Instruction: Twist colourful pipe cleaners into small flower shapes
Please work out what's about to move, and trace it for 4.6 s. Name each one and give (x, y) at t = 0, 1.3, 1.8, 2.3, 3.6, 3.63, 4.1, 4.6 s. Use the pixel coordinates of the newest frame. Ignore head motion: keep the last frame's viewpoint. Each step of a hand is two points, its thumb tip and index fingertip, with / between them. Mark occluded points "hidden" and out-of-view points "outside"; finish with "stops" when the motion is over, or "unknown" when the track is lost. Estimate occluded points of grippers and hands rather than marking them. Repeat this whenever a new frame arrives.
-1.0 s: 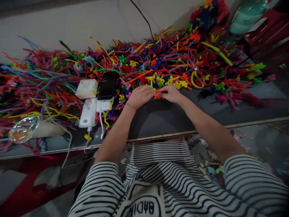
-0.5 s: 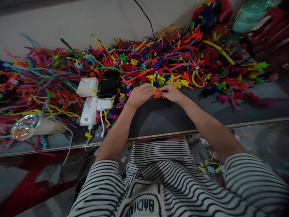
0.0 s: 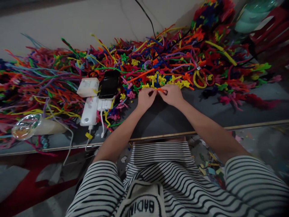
left hand: (156, 90)/(156, 94) (160, 94)/(157, 87) (160, 94)/(158, 87) (160, 93)/(159, 87) (157, 87)/(157, 87) (157, 87)/(156, 87) (159, 89)/(157, 91) (158, 86)/(157, 86)
right hand: (159, 91)/(166, 95) (156, 92)/(160, 97) (154, 89)/(160, 96) (154, 89)/(160, 95) (158, 89)/(158, 89) (158, 88)/(158, 90) (157, 87)/(159, 90) (157, 88)/(157, 88)

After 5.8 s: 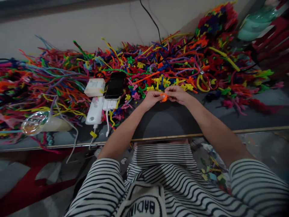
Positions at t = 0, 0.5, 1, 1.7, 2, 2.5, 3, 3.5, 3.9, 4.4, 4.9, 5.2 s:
orange pipe cleaner flower: (165, 98) (164, 98) (160, 90) (160, 89) (160, 89) (160, 90) (159, 89) (162, 91) (162, 92) (163, 94) (161, 88) (161, 89)
left hand: (167, 96)/(166, 98) (168, 97)/(165, 98) (161, 87)/(160, 89) (162, 88)/(163, 89) (161, 87)/(161, 90) (162, 87)/(160, 91) (162, 89)/(160, 93) (163, 88)/(163, 90) (166, 89)/(165, 92) (165, 89)/(165, 91) (161, 87)/(164, 85) (160, 88)/(162, 85)
right hand: (162, 93)/(165, 94) (160, 96)/(164, 95) (159, 94)/(161, 91) (161, 91)/(162, 87) (160, 90)/(161, 90) (161, 90)/(161, 90) (161, 90)/(160, 93) (164, 87)/(163, 86) (162, 90)/(162, 89) (161, 89)/(162, 91) (161, 90)/(161, 86) (159, 92)/(158, 88)

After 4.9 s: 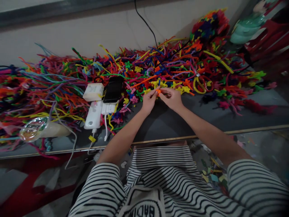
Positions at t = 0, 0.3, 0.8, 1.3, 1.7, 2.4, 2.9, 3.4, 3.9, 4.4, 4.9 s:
orange pipe cleaner flower: (159, 92) (159, 92) (163, 91) (163, 93) (163, 95) (162, 97) (161, 97) (161, 93) (162, 92) (161, 94) (161, 94)
left hand: (159, 91)/(161, 88) (158, 91)/(160, 88) (160, 94)/(162, 92) (160, 94)/(161, 90) (160, 95)/(161, 93) (161, 95)/(161, 95) (162, 94)/(161, 95) (158, 93)/(159, 93) (161, 94)/(161, 92) (158, 93)/(158, 98) (159, 94)/(160, 92)
right hand: (159, 93)/(158, 90) (156, 95)/(155, 92) (159, 92)/(160, 89) (159, 92)/(160, 93) (158, 94)/(160, 97) (157, 96)/(158, 98) (156, 95)/(159, 99) (158, 92)/(158, 94) (161, 92)/(161, 92) (159, 95)/(159, 94) (157, 95)/(159, 96)

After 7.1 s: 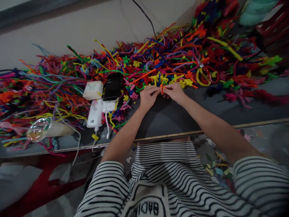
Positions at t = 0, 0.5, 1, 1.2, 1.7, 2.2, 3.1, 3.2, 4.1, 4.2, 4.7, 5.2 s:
left hand: (161, 89)/(162, 90) (160, 86)/(160, 88) (160, 85)/(160, 88) (160, 86)/(160, 88) (160, 89)/(159, 89) (161, 87)/(160, 90) (160, 87)/(159, 90) (160, 87)/(160, 90) (159, 87)/(160, 90) (159, 88)/(159, 91) (160, 88)/(159, 91) (158, 84)/(158, 85)
right hand: (157, 88)/(161, 93) (159, 85)/(160, 88) (158, 85)/(159, 89) (158, 84)/(160, 89) (158, 85)/(161, 90) (157, 85)/(162, 89) (159, 87)/(160, 90) (158, 86)/(160, 90) (158, 86)/(160, 88) (158, 86)/(160, 88) (157, 86)/(159, 89) (159, 83)/(161, 84)

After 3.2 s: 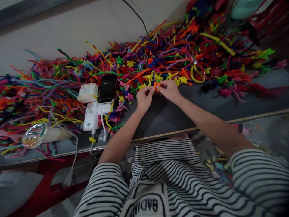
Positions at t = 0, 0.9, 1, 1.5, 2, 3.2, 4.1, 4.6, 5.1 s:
right hand: (152, 85)/(155, 89) (152, 85)/(155, 87) (152, 86)/(155, 88) (151, 85)/(154, 88) (153, 82)/(155, 83) (153, 83)/(156, 85) stops

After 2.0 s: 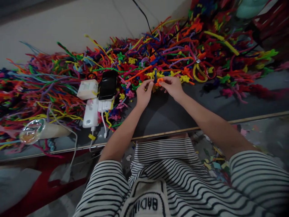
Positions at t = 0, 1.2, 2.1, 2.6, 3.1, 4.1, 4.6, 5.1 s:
left hand: (154, 81)/(154, 82) (158, 84)/(156, 83) (156, 82)/(156, 90) (156, 87)/(156, 87) (157, 86)/(156, 91) (156, 87)/(158, 91) (155, 84)/(156, 89) (152, 89)/(153, 90)
right hand: (155, 80)/(157, 81) (156, 81)/(157, 83) (154, 86)/(156, 86) (154, 82)/(158, 86) (154, 82)/(157, 85) (153, 83)/(158, 86) (154, 82)/(157, 86) (153, 84)/(156, 87)

